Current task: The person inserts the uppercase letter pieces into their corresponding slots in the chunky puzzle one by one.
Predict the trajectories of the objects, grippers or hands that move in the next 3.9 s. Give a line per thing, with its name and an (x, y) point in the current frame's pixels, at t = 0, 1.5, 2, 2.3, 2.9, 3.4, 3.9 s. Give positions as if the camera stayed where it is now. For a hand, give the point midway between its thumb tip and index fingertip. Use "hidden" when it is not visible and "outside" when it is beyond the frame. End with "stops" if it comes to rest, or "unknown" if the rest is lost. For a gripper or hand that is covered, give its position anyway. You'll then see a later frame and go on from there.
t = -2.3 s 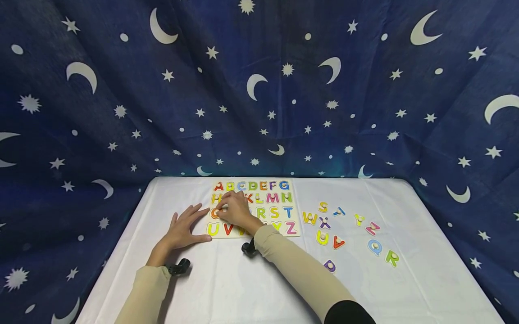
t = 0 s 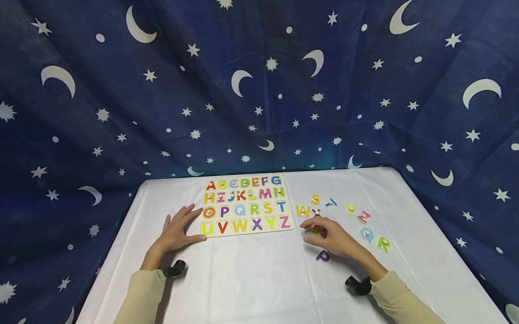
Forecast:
purple letter P piece: (323, 257) (311, 242) (271, 218) (247, 212) (223, 211) stops
right hand: (304, 235) (313, 244) (274, 220) (248, 213) (223, 210) stops

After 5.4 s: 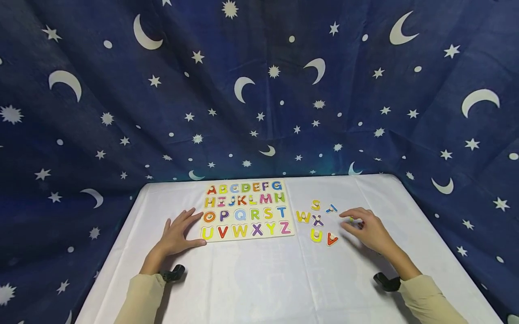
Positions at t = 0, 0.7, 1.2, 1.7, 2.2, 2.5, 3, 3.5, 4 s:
light blue letter Q piece: hidden (366, 240) (366, 240) (356, 227) (302, 207) (270, 202) (241, 211) stops
right hand: (343, 223) (370, 242) (371, 242) (360, 228) (304, 207) (273, 204) (243, 210) (240, 213) (240, 215)

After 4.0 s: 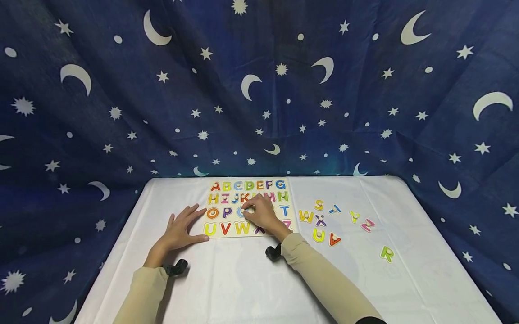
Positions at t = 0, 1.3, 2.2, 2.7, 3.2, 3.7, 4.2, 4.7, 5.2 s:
green letter R piece: (387, 254) (387, 254) (387, 254) (388, 254) (387, 253) (381, 243) (333, 214) (297, 204) (283, 201)
right hand: (244, 213) (293, 210) (383, 249) (392, 255) (391, 254) (384, 242) (336, 213) (298, 203) (285, 201)

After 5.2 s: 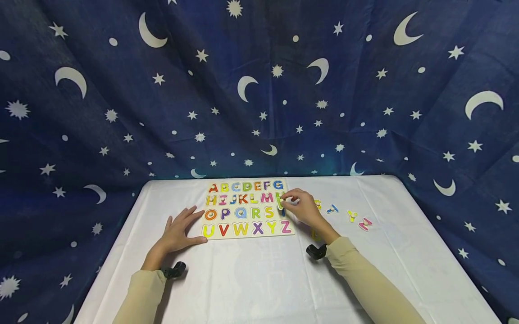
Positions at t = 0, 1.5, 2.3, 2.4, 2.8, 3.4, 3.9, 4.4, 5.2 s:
green letter R piece: (281, 202) (255, 212) stops
yellow letter S piece: (318, 204) (318, 204) (318, 204) (318, 204) (318, 204) (316, 204) (314, 202) (288, 198) (269, 211)
right hand: (282, 201) (256, 212) (277, 204) (288, 202) (321, 203) (320, 205) (318, 203) (290, 200) (270, 213)

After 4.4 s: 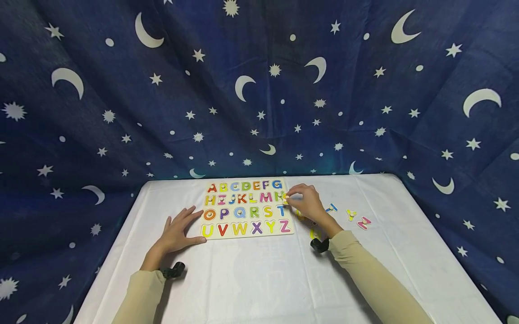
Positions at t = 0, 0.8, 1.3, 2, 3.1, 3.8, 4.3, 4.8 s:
yellow letter S piece: (286, 198) (267, 210) stops
blue letter T piece: hidden hidden hidden hidden (330, 209) (308, 199) (285, 203) (281, 209)
right hand: (289, 199) (269, 212) (269, 212) (300, 204) (335, 209) (311, 200) (289, 204) (283, 210)

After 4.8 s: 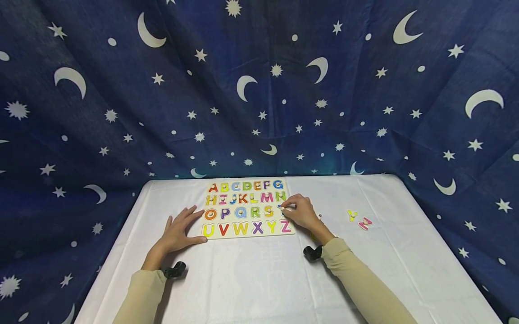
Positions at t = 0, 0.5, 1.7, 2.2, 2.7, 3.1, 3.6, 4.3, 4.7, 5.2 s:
yellow letter U piece: (316, 235) (316, 235) (316, 235) (316, 234) (316, 233) (311, 228) (269, 213) (225, 219) (210, 227) (208, 230)
right hand: (284, 210) (284, 211) (311, 225) (318, 235) (319, 236) (313, 230) (270, 216) (225, 221) (210, 226) (207, 231)

